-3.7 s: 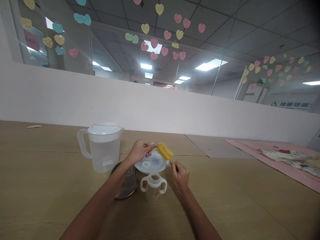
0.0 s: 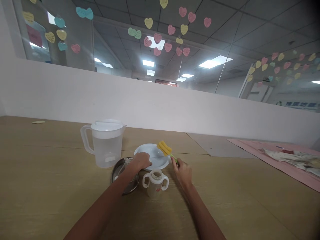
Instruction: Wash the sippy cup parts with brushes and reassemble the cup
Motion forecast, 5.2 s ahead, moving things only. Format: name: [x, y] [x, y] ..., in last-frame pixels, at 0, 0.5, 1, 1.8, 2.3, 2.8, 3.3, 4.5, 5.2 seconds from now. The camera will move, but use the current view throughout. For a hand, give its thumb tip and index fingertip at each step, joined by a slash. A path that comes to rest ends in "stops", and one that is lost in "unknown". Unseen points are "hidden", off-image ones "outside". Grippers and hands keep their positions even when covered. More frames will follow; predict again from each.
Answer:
yellow sponge brush with green handle: [167, 151] [166, 152] [165, 156] [171, 155] [166, 156] [167, 153] [167, 152] [180, 141] [163, 154]
clear sippy cup with white handles: [155, 183] [155, 183] [155, 183] [155, 183] [155, 183] [155, 183] [155, 183] [161, 151] [148, 148]
white screw collar ring: [151, 150] [152, 145] [157, 143] [163, 149] [159, 151] [144, 164] [131, 177] stops
left hand: [150, 163]/[147, 162] [155, 153]/[155, 145] [156, 150]/[158, 141] [157, 154]/[165, 144] [153, 155]/[162, 147] unknown
right hand: [173, 159]/[176, 166] [171, 160]/[174, 167] [169, 162]/[174, 168] [172, 161]/[174, 169] [169, 162]/[173, 169] [173, 160]/[177, 167] [173, 160]/[177, 167] [184, 159]/[183, 151] [171, 163]/[170, 158]

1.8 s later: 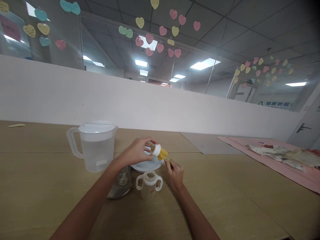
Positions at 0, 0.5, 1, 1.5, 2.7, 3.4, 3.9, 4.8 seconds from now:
yellow sponge brush with green handle: [165, 156] [160, 157] [160, 153] [161, 153] [173, 141] [156, 155] [163, 149] [167, 163]
clear sippy cup with white handles: [149, 185] [149, 185] [149, 185] [149, 185] [154, 152] [141, 150] [136, 142] [151, 182]
white screw collar ring: [157, 150] [152, 152] [137, 166] [123, 180] stops
right hand: [166, 162]/[168, 169] [163, 162]/[166, 170] [166, 161]/[170, 168] [166, 161]/[170, 167] [177, 159]/[177, 152] [165, 163]/[164, 159] [175, 159]/[174, 160] [171, 163]/[170, 164]

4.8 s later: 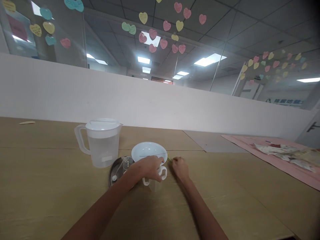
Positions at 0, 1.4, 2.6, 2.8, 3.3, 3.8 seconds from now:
yellow sponge brush with green handle: [170, 161] hidden [174, 165] stops
thin wire straw brush: [149, 156] [152, 148] [172, 136] [172, 136] [171, 136] [175, 134]
left hand: [162, 183]/[164, 167] [125, 157]/[124, 157] [153, 137]/[155, 141] [153, 137]/[155, 140] [153, 138]/[155, 143] [156, 139]/[159, 142]
right hand: [174, 161]/[172, 162] [159, 133]/[158, 144] [187, 125]/[175, 139] [188, 123]/[176, 138] [187, 124]/[176, 139] [191, 124]/[178, 138]

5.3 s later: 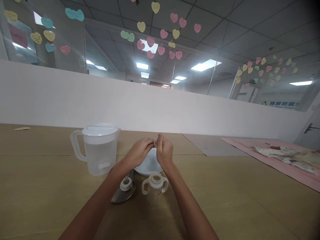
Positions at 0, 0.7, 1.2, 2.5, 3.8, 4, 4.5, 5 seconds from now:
white screw collar ring: [126, 183] [126, 183] [126, 183] [126, 183] [126, 182] [128, 169] [156, 147] [165, 143]
silicone spout with straw: [155, 143] [160, 143] [153, 144] hidden [152, 152] [153, 157] [158, 151] [164, 143]
thin wire straw brush: hidden [172, 137] hidden [146, 163] stops
left hand: [154, 143]/[156, 150] [157, 146]/[161, 151] [152, 146]/[153, 151] [134, 174]/[134, 172] [126, 180]/[128, 178] [127, 166]/[131, 166] [152, 145]/[159, 145] [159, 141]/[165, 135]
right hand: [162, 135]/[157, 146] [183, 130]/[181, 138] unknown

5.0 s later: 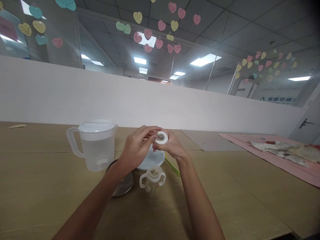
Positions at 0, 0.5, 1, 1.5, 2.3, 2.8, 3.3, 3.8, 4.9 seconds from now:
white screw collar ring: [161, 138] [158, 138] [163, 150] [160, 163] [157, 166] [156, 166] [153, 170] stops
left hand: [155, 136]/[162, 130] [154, 140]/[160, 137] [155, 173]/[159, 173] [154, 172]/[154, 160] [153, 174]/[155, 161] [154, 173]/[151, 161] [156, 180]/[150, 163] stops
right hand: [153, 147]/[151, 136] [155, 140]/[154, 136] [156, 141]/[164, 149] [153, 159]/[161, 162] [154, 163]/[155, 164] [156, 163]/[159, 164] [155, 167]/[149, 167] [159, 163]/[149, 169] [148, 165]/[151, 160]

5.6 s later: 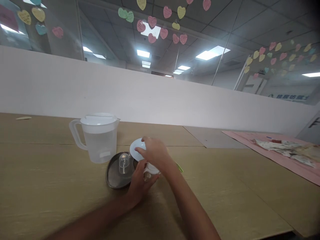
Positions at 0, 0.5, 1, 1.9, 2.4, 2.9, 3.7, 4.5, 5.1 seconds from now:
clear dome cap: [125, 163] [123, 160] [124, 152] [157, 157] [154, 158] [154, 159] [154, 158] [158, 148] [158, 156]
right hand: [137, 150]/[141, 146] [124, 172]/[122, 168] [123, 156]/[128, 148] [156, 161]/[152, 151] [156, 165]/[150, 158] [161, 154]/[156, 141] [150, 165]/[149, 156] [156, 149]/[155, 141] [151, 155]/[152, 153]

